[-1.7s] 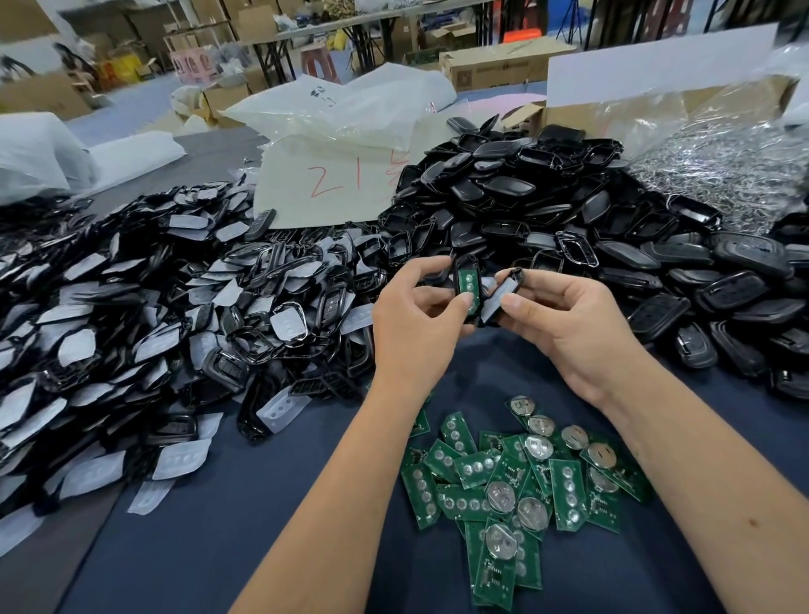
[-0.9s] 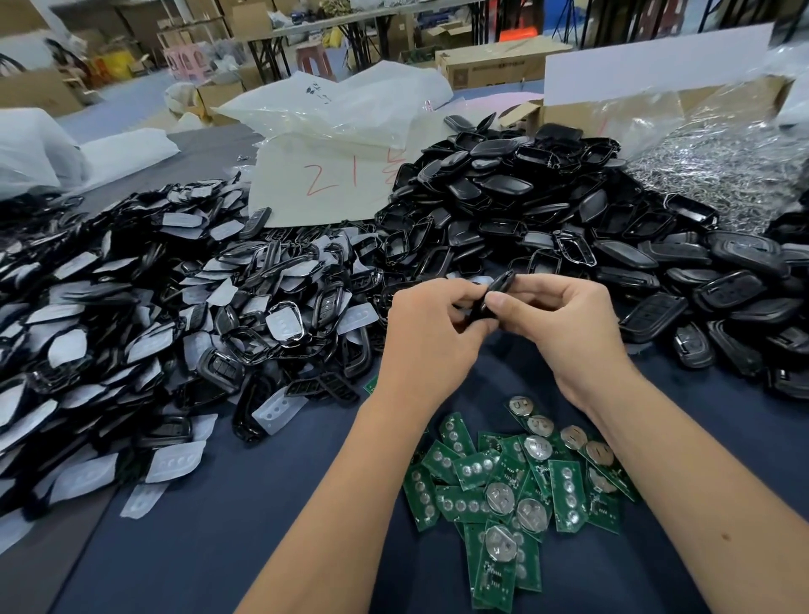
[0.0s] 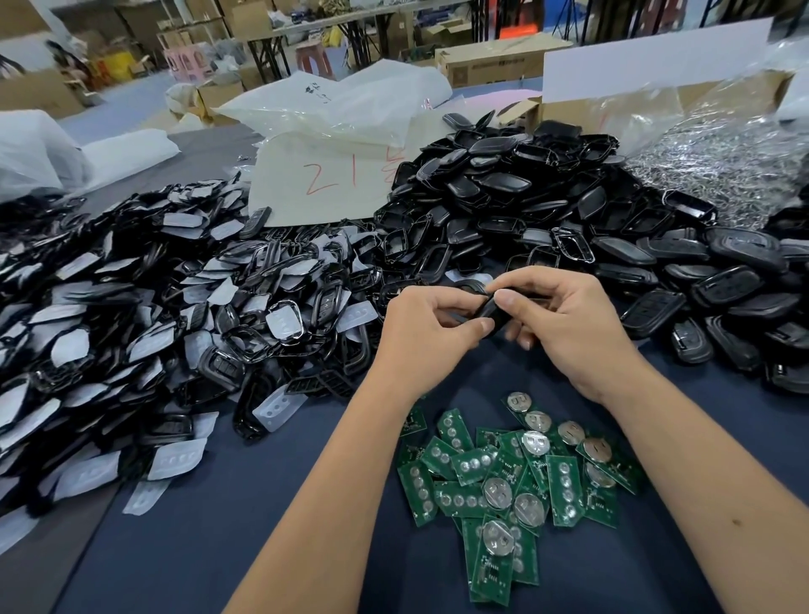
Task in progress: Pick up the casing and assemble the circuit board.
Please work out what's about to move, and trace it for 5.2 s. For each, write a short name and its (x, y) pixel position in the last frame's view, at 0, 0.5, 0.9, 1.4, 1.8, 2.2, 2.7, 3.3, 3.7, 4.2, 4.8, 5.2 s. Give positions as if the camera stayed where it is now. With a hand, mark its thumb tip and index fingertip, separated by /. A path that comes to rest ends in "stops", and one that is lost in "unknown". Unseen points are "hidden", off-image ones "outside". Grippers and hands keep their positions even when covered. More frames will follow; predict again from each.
black key fob casing with circuit board: (490, 310) (496, 316) (503, 303) (493, 296) (496, 300) (491, 313) (493, 293) (473, 291) (485, 296) (482, 290) (484, 293) (478, 295)
black key fob cover with white pad: (494, 308) (498, 314) (503, 299) (493, 294) (496, 297) (491, 310) (493, 291) (473, 289) (485, 295) (482, 289) (484, 293) (478, 295)
left hand: (488, 322)/(501, 303) (483, 313)/(489, 295) (482, 308)/(487, 299) (479, 306)/(478, 288) (473, 313)/(471, 298) (478, 330)/(470, 298) (487, 324)/(465, 296) (493, 316)/(473, 296) (469, 291)/(482, 256) (467, 291)/(473, 270) (466, 296)/(473, 275) (466, 296)/(465, 278)
right hand: (498, 296)/(490, 292) (500, 295)/(497, 299) (517, 283)/(508, 285) (514, 288)/(498, 280) (499, 306)/(496, 286) (480, 326)/(480, 305) (487, 307)/(491, 277) (495, 277)/(506, 318) (501, 284)/(479, 318) (501, 277)/(505, 307) (502, 276)/(514, 315) (490, 295)/(487, 313)

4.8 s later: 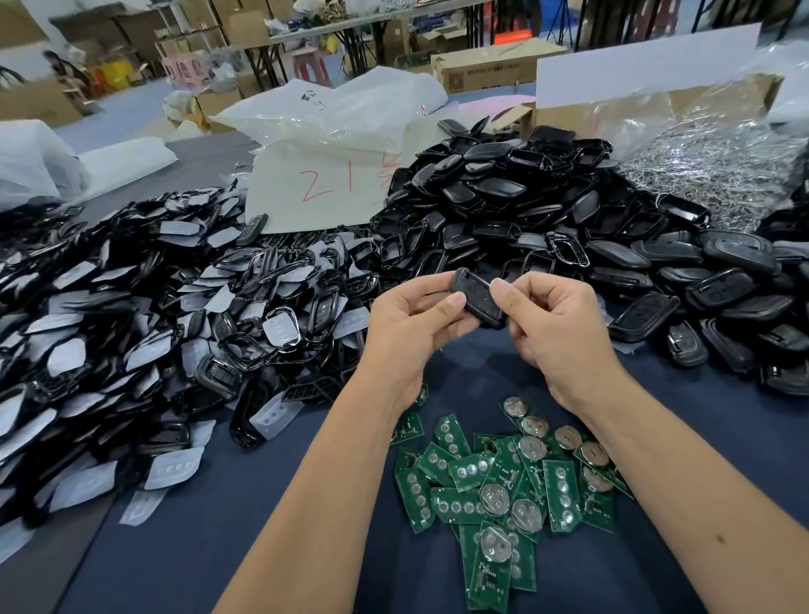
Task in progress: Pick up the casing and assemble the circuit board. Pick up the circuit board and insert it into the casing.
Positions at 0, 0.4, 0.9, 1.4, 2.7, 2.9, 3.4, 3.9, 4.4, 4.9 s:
black key fob casing with circuit board: (479, 297) (474, 300) (482, 298) (651, 229) (660, 256) stops
black key fob cover with white pad: (479, 297) (474, 300) (482, 298) (651, 228) (660, 255) stops
black key fob casing: hidden hidden hidden hidden (495, 211) (478, 219) (440, 283) (439, 296) (467, 314) (462, 316)
green circuit board: hidden hidden hidden hidden hidden hidden hidden (426, 337) (473, 305) (467, 308)
left hand: (462, 301)/(468, 280) (462, 300)/(460, 283) (473, 300)/(475, 289) (607, 239)/(620, 234) (493, 223)/(483, 221) (479, 235)/(476, 219) (419, 284)/(425, 284) (413, 299)/(427, 283) (439, 316)/(458, 306) (441, 314)/(458, 306)
right hand: (497, 280)/(509, 319) (485, 300)/(483, 318) (490, 277)/(487, 316) (632, 243)/(634, 244) (541, 300)/(542, 254) (531, 308)/(524, 282) (455, 331)/(462, 286) (441, 326)/(436, 338) (482, 298)/(488, 290) (476, 300)/(482, 296)

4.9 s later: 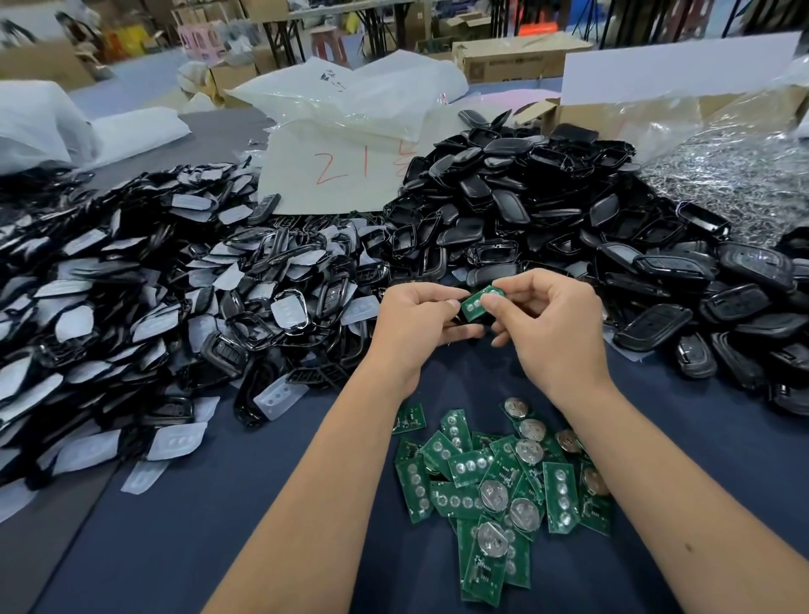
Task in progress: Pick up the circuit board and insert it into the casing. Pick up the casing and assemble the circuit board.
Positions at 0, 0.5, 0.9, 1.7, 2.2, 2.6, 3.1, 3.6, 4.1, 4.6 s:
black key fob casing: (473, 311) (478, 311) (482, 310) (464, 327) (467, 327) (480, 334) stops
green circuit board: (479, 304) (479, 308) (484, 310) (465, 325) (467, 325) (479, 332) stops
black key fob cover with white pad: hidden hidden hidden hidden (283, 250) (469, 276) (489, 280) (491, 277) (488, 283) (498, 293)
left hand: (450, 308)/(468, 301) (463, 310)/(469, 301) (470, 314)/(472, 305) (313, 263)/(295, 241) (287, 243)/(280, 238) (454, 275)/(464, 266) (477, 296)/(480, 285) (479, 287)/(485, 288) (478, 287)/(478, 297) (485, 294)/(480, 306)
right hand: (487, 297)/(493, 293) (485, 305)/(493, 304) (480, 304)/(510, 304) (475, 315)/(492, 326) (483, 315)/(492, 328) (495, 280)/(482, 285) (500, 289)/(500, 276) (509, 290)/(502, 268) (505, 302)/(499, 278) (513, 288)/(501, 270)

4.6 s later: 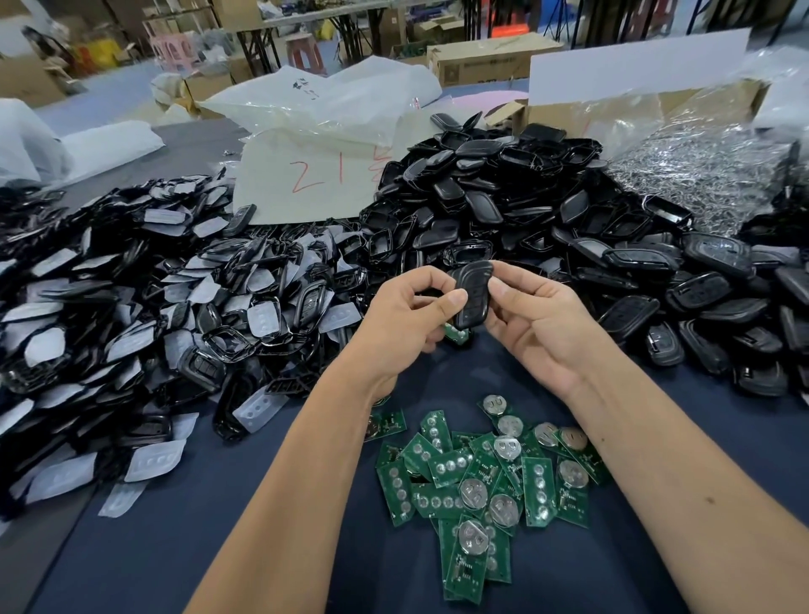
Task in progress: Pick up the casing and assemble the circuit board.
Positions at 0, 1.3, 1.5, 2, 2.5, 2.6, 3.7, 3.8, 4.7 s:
black key fob casing: (456, 334) (456, 334) (456, 334) (442, 311) (433, 302) (433, 302) (467, 298) (467, 296) (467, 315)
green circuit board: (456, 333) (456, 333) (456, 333) (446, 313) (434, 302) (434, 301) hidden hidden hidden
black key fob cover with white pad: (473, 294) (474, 266) (479, 270) (507, 267) (472, 295) (472, 294) (476, 288) (476, 288) (469, 311)
left hand: (460, 295)/(455, 307) (455, 295)/(452, 295) (468, 299)/(458, 295) (459, 309)/(430, 291) (435, 301)/(433, 279) (435, 299)/(431, 279) (462, 295)/(471, 287) (474, 303)/(478, 295) (452, 328)/(461, 302)
right hand: (488, 287)/(476, 270) (469, 279)/(471, 264) (472, 282)/(474, 263) (524, 257)/(501, 252) (487, 285)/(466, 278) (488, 285)/(467, 278) (480, 286)/(479, 280) (477, 285)/(477, 282) (467, 319)/(469, 302)

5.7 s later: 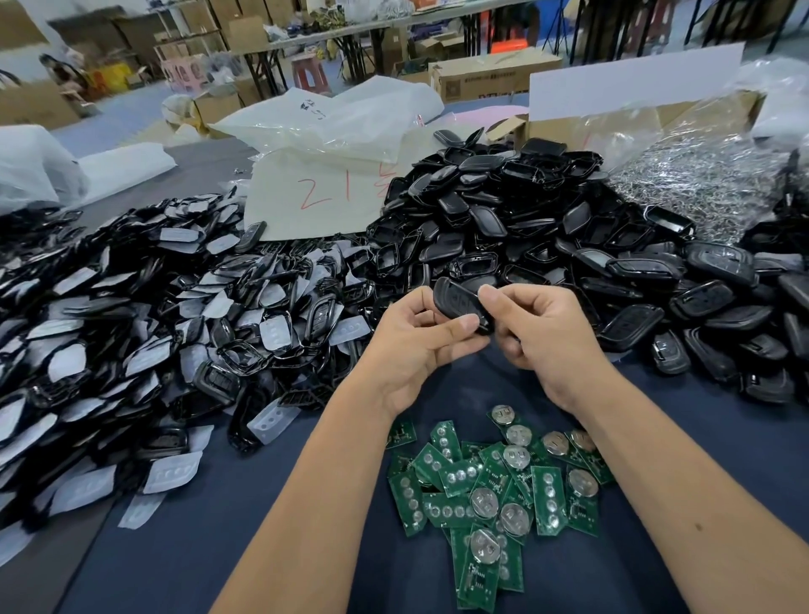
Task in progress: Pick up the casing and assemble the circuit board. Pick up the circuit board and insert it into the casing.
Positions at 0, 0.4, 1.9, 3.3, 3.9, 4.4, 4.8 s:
black key fob casing: (463, 305) (462, 304) (607, 253) (667, 275) stops
black key fob cover with white pad: (463, 304) (462, 303) (607, 252) (667, 274) stops
black key fob casing: hidden hidden hidden (438, 274) (452, 301) (462, 326) (461, 329)
green circuit board: hidden hidden hidden hidden (444, 351) (481, 308) (469, 319)
left hand: (476, 324)/(465, 298) (474, 325)/(467, 295) (548, 261)/(564, 260) (435, 283)/(432, 276) (430, 309)/(435, 298) (441, 321)/(455, 312) (441, 323)/(459, 314)
right hand: (482, 287)/(486, 320) (479, 293)/(495, 328) (611, 265)/(605, 264) (459, 346)/(477, 355) (447, 335)/(464, 337) (486, 296)/(494, 298) (473, 307)/(483, 309)

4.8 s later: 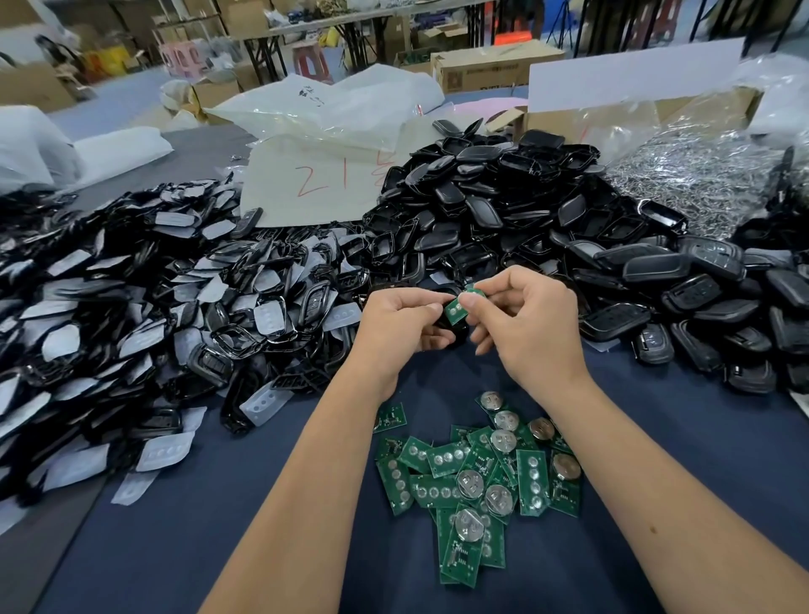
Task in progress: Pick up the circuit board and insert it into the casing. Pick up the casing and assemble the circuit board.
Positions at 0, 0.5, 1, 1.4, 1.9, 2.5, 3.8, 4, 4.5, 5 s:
black key fob casing: (453, 317) (458, 321) (459, 311) (447, 309) (421, 344) (423, 354) stops
green circuit board: (460, 306) (458, 317) (460, 311) (446, 313) (421, 342) (422, 352) stops
black key fob cover with white pad: hidden hidden hidden hidden hidden hidden hidden (274, 290) (288, 243) (323, 269)
left hand: (434, 311)/(451, 303) (445, 318)/(451, 309) (447, 316)/(451, 305) (436, 315)/(445, 302) (421, 314)/(425, 311) (278, 250)/(290, 261) (193, 277)/(203, 275) (194, 275)/(206, 277) (210, 257)/(224, 261) (320, 266)/(312, 258)
right hand: (466, 295)/(475, 298) (467, 307)/(479, 310) (459, 306)/(482, 308) (453, 309)/(461, 304) (464, 307)/(453, 300) (383, 279)/(377, 276) (273, 282)/(273, 279) (261, 303)/(269, 276) (309, 224)/(324, 255) (339, 247)/(336, 270)

